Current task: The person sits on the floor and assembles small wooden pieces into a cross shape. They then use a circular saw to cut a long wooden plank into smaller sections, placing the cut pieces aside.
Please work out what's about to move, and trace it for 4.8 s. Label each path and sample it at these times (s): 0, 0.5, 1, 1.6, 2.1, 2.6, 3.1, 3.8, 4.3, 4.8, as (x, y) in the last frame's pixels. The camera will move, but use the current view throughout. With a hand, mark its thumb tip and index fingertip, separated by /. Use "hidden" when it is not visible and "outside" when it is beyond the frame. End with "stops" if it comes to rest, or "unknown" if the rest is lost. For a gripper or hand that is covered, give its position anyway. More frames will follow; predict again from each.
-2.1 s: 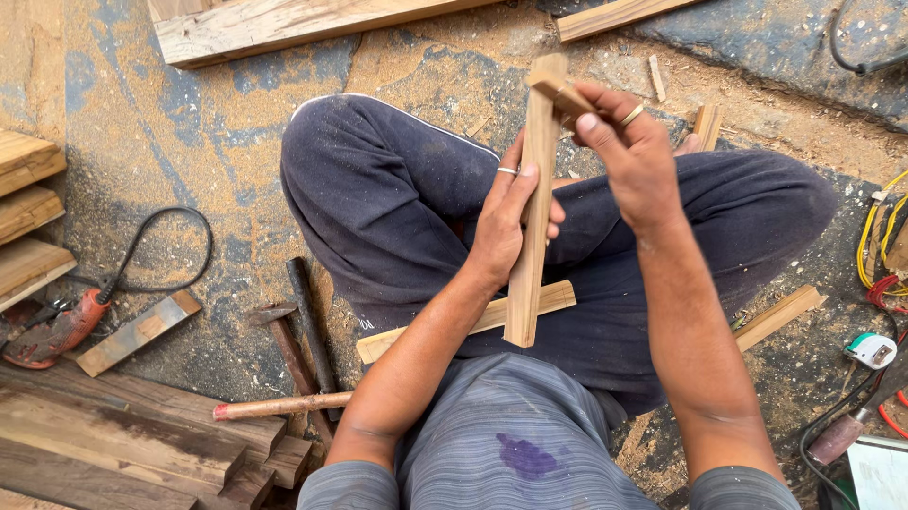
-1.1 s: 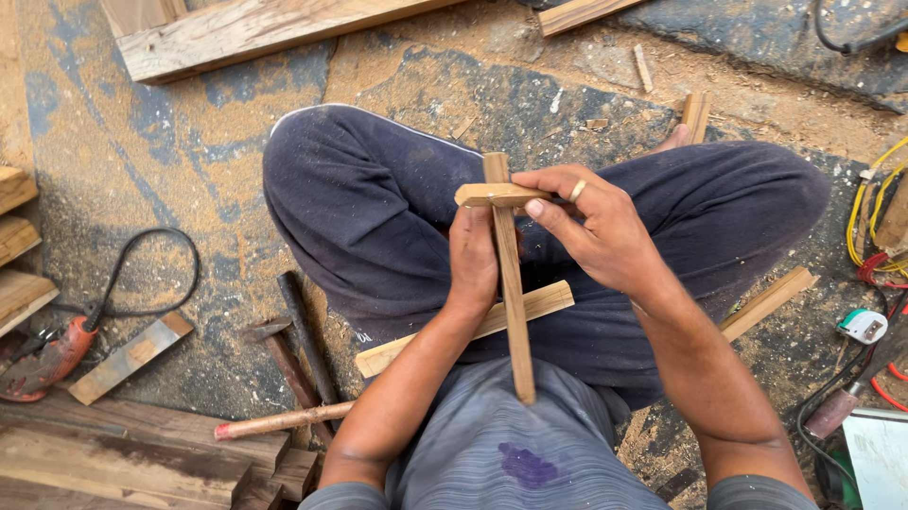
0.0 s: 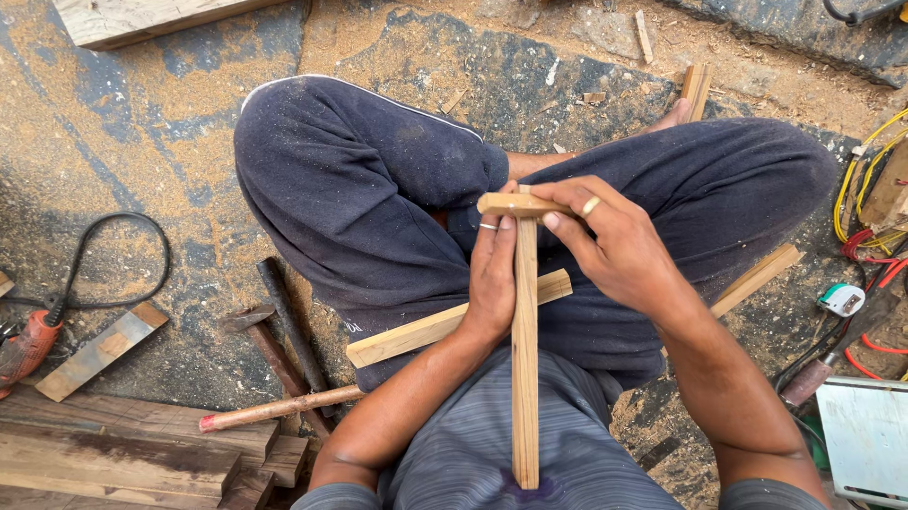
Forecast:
small wooden marking gauge: (528, 205) (544, 142) (527, 259) (553, 247) (529, 302) (519, 259) (512, 336) (526, 341) (514, 294) (527, 291)
wooden strip with a dark knot hole: (526, 337) (534, 349) (526, 350) (526, 345) (526, 263) (520, 275) (513, 244) (515, 235) (517, 232) (526, 248)
left hand: (505, 217)/(516, 186) (521, 239)/(529, 202) (511, 236)/(520, 199) (515, 227)/(519, 191) (530, 170)/(508, 143) (533, 176)/(513, 144) (510, 150)/(494, 131) (505, 148)/(487, 133) (512, 145)/(500, 124) (513, 148)/(524, 154)
right hand: (548, 217)/(539, 189) (564, 160)/(561, 129) (558, 270)/(546, 241) (580, 263)/(572, 237) (553, 314)/(542, 286) (545, 274)/(536, 247) (541, 353)/(529, 332) (559, 352)/(541, 318) (538, 305)/(530, 275) (536, 323)/(523, 320)

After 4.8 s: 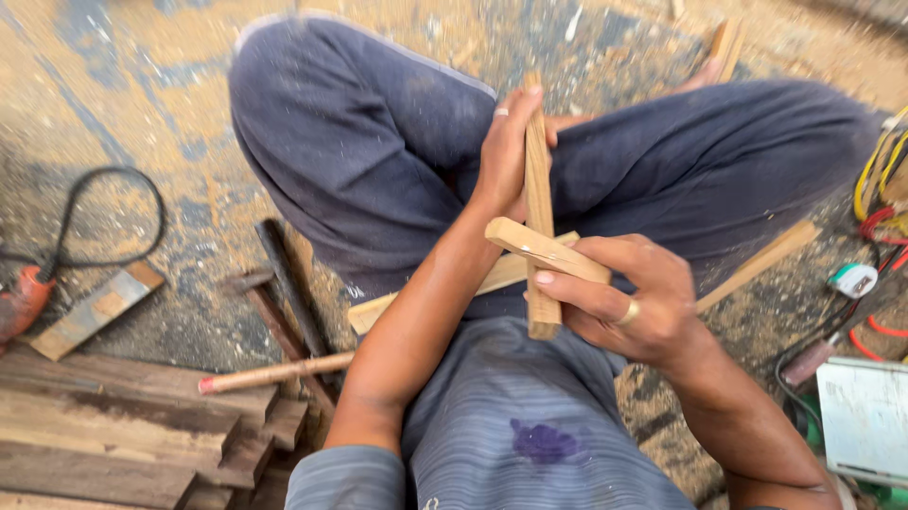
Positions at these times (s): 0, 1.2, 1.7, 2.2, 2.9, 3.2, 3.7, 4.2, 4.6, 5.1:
small wooden marking gauge: (548, 251) (617, 130) (605, 146) (643, 116) (617, 217) (675, 113) (575, 227) (548, 249) (544, 250) (569, 197)
wooden strip with a dark knot hole: (539, 203) (575, 286) (570, 295) (576, 314) (576, 307) (599, 342) (532, 220) (526, 155) (528, 152) (541, 124)
left hand: (532, 87)/(542, 96) (570, 214)/(576, 169) (564, 219)/(568, 178) (566, 253)/(580, 205) (579, 255)/(595, 217) (606, 277)/(626, 231) (544, 160)/(535, 136) (541, 133)/(527, 112) (543, 134)/(522, 110) (567, 131)/(521, 88)
right hand: (554, 285)/(545, 282) (640, 154)/(639, 106) (621, 161)/(623, 125) (674, 143)/(669, 107) (654, 231)/(658, 193) (694, 127)/(694, 97) (610, 248)/(591, 220) (571, 263)/(557, 235) (566, 265)/(557, 232) (596, 217)/(593, 190)

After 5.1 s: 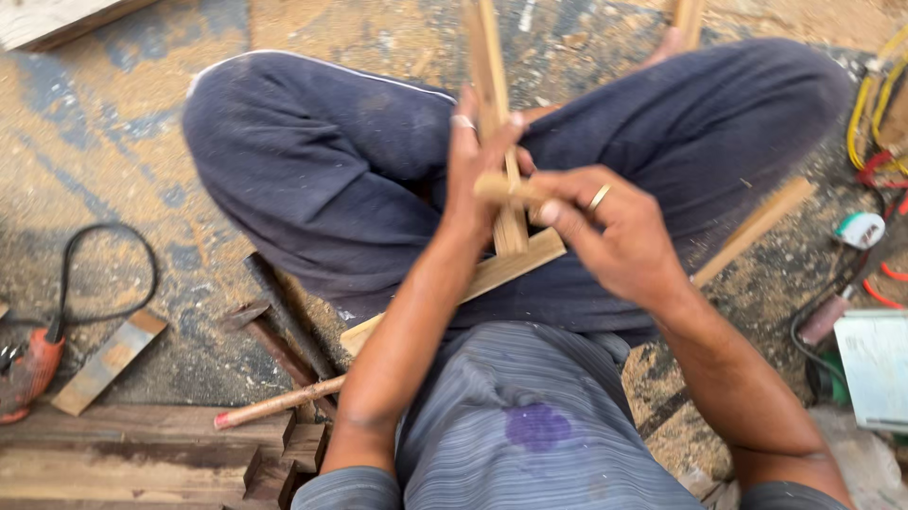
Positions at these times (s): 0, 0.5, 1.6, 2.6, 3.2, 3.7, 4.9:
small wooden marking gauge: (519, 191) (714, 114) (815, 207) hidden outside outside (535, 58)
wooden strip with a dark knot hole: (495, 120) (489, 33) stops
pale wooden strip: (454, 292) (443, 276) (421, 190) (442, 202) (440, 156) (425, 94) (453, 271)
dark-grained wooden strip: (687, 23) (687, 23) (687, 23) (687, 23) (687, 23) outside (516, 235)
left hand: (516, 124)/(469, 90) (528, 266)/(520, 212) (432, 123)/(392, 63) (482, 121)/(467, 86) (468, 104)/(457, 76) (449, 69)/(439, 40) (508, 135)/(498, 83)
right hand: (549, 206)/(542, 180) (729, 141)/(729, 110) (777, 203)/(804, 202) (739, 112)/(753, 103) outside outside (563, 89)/(554, 42)

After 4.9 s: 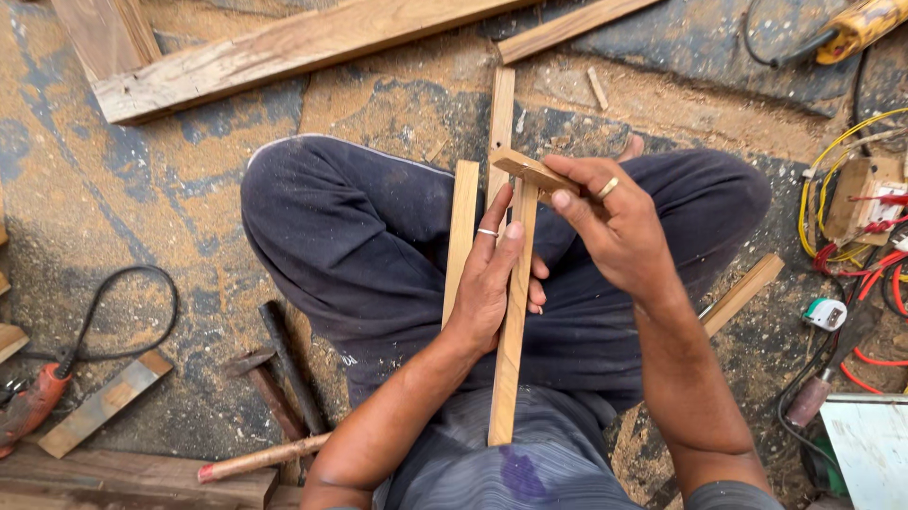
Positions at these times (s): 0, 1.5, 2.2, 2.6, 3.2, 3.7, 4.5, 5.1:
small wooden marking gauge: (539, 173) (566, 157) (510, 249) (507, 259) (503, 265) (503, 236) (664, 178) (569, 161)
dark-grained wooden strip: (514, 312) (541, 344) (488, 177) (483, 178) (482, 178) (502, 182) (618, 268) (571, 221)
left hand: (513, 227)/(509, 187) (535, 273)/(549, 238) (495, 168)/(488, 148) (491, 167)/(483, 149) (489, 169)/(480, 149) (504, 182)/(504, 158) (437, 272)/(337, 206) (484, 222)/(474, 174)
right hand: (560, 197)/(554, 163) (582, 176)/(576, 148) (532, 265)/(515, 240) (530, 270)/(513, 246) (524, 276)/(511, 250) (529, 259)/(522, 241) (679, 253)/(690, 206) (580, 185)/(581, 165)

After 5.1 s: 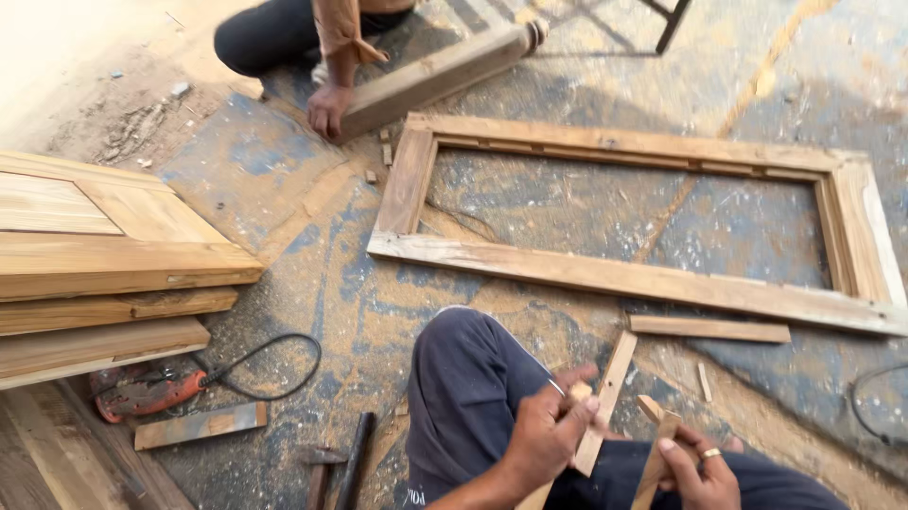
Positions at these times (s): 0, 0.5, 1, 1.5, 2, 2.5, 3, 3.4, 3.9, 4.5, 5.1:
small wooden marking gauge: (661, 417) (694, 363) (651, 379) (667, 383) (621, 375) (608, 399) (606, 397) (615, 401) (611, 432) (666, 387) (595, 425)
dark-grained wooden strip: (653, 465) (625, 415) (627, 429) (635, 426) (611, 459) outside outside outside outside outside (585, 380)
left hand: (592, 404)/(594, 372) (623, 411)/(624, 386) (619, 418)/(629, 392) (624, 403)/(632, 409) (599, 406)/(603, 371) (596, 394)/(606, 398) (591, 395)/(606, 397) (599, 406)/(612, 411) (598, 409)/(610, 414) (614, 453)/(621, 442) (595, 358)/(592, 348)
right hand: (666, 439)/(670, 426) (702, 394)/(695, 373) (668, 405)/(664, 375) (677, 402)/(675, 372) (642, 400)/(632, 366) (636, 418)/(628, 395) (628, 413)/(623, 391) (635, 418)/(632, 397) (632, 443)/(628, 420) (680, 408)/(676, 386) (618, 445)/(608, 420)

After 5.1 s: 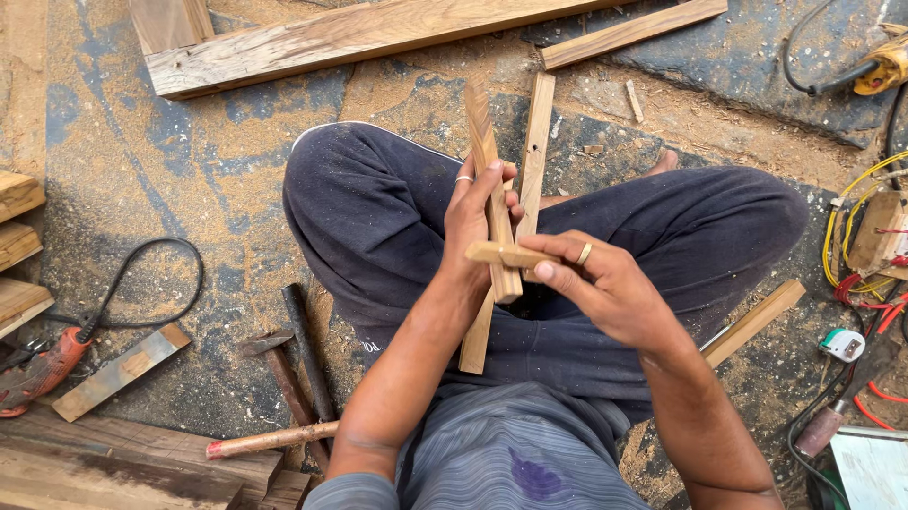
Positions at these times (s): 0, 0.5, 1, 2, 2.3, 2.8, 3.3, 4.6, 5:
small wooden marking gauge: (511, 255) (513, 261) (511, 267) (514, 269) (514, 271) (675, 236) (744, 382) hidden hidden
dark-grained wooden strip: (491, 191) (491, 178) (492, 184) (503, 184) (507, 185) (458, 160) (323, 8) hidden outside
plain tan wooden strip: (749, 326) (749, 326) (749, 326) (749, 326) (749, 326) (749, 326) (749, 326) (806, 359) (794, 363)
left hand: (494, 163)/(489, 143) (494, 152)/(499, 145) (495, 153)/(498, 145) (505, 156)/(509, 147) (513, 166)/(512, 151) (444, 141)/(473, 118) (343, 6)/outside unknown
right hand: (541, 270)/(524, 241) (543, 275)/(526, 248) (540, 281)/(525, 253) (541, 281)/(528, 255) (541, 279)/(534, 254) (698, 273)/(700, 251) (745, 382)/(746, 388) (792, 369)/(769, 349) (754, 366)/(752, 360)

